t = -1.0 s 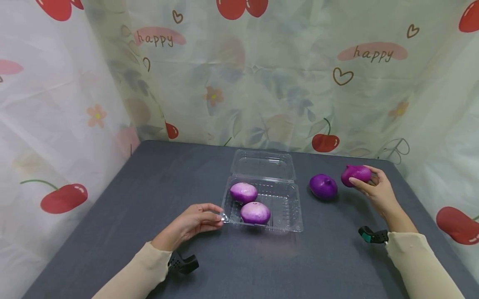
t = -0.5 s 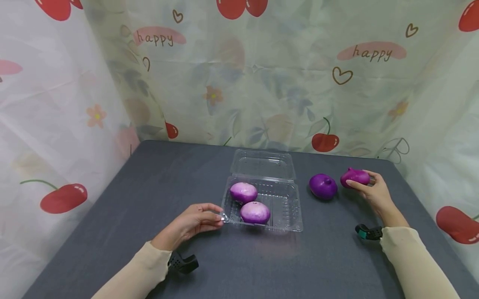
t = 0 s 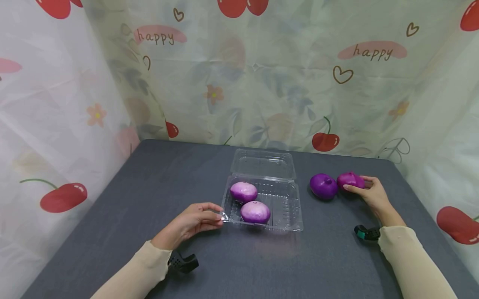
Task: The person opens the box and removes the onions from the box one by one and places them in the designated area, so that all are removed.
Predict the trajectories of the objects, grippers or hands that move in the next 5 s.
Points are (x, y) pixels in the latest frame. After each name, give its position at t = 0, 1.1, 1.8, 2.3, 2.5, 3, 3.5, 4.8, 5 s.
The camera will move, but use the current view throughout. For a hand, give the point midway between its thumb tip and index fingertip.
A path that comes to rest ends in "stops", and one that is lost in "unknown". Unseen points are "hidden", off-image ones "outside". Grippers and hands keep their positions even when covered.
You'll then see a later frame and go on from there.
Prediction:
right hand: (350, 179) (348, 182) (347, 181) (346, 181) (345, 181) (345, 181) (345, 181) (311, 155) (298, 162)

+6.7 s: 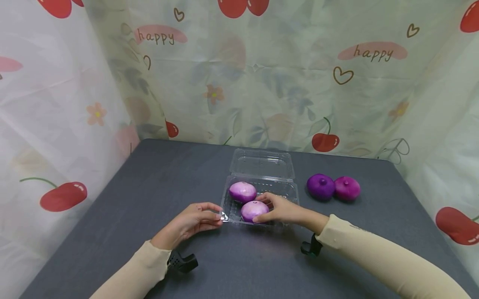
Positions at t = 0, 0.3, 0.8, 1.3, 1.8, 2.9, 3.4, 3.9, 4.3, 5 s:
purple onion with pale underside: (255, 212) (255, 212) (259, 201) (273, 190) (289, 182) (322, 184) (330, 189) (334, 195) (330, 196) (326, 206)
right hand: (254, 207) (254, 208) (257, 197) (270, 186) (287, 179) (319, 180) (327, 186) (328, 191) (328, 193) (325, 203)

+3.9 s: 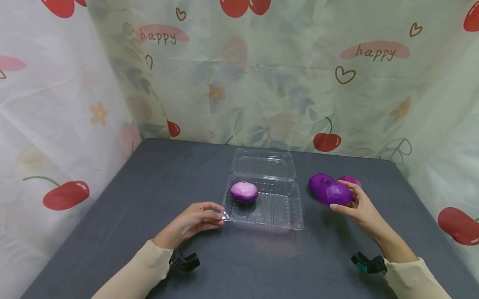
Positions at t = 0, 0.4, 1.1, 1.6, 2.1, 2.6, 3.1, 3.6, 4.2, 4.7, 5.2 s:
purple onion with pale underside: (335, 194) (332, 195) (327, 206) (326, 207) (326, 208) (326, 208) stops
right hand: (330, 190) (330, 193) (326, 203) (325, 204) (325, 205) (325, 205) (325, 206) (324, 206) (325, 206) (331, 200) (321, 171)

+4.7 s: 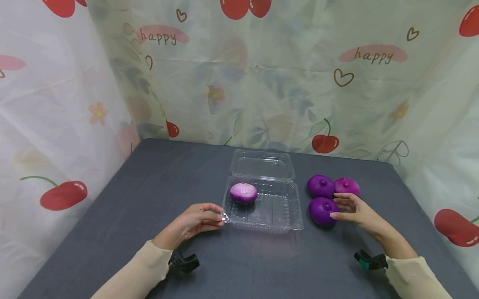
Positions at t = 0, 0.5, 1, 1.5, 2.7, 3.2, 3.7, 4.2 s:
purple onion with pale underside: (243, 194) (243, 194) (243, 194) (243, 194) (242, 199) (246, 191) (267, 171) (299, 159)
right hand: (330, 200) (320, 172) (285, 159) (245, 176) (238, 195) (243, 188) (264, 170) (297, 157)

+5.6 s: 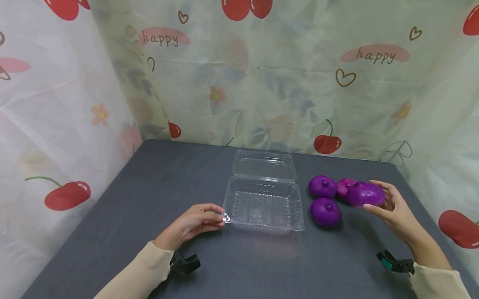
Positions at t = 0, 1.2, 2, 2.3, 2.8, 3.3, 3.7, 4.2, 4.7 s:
purple onion with pale underside: (366, 196) (361, 216) (359, 215) (356, 214) stops
right hand: (364, 192) (359, 212) (358, 211) stops

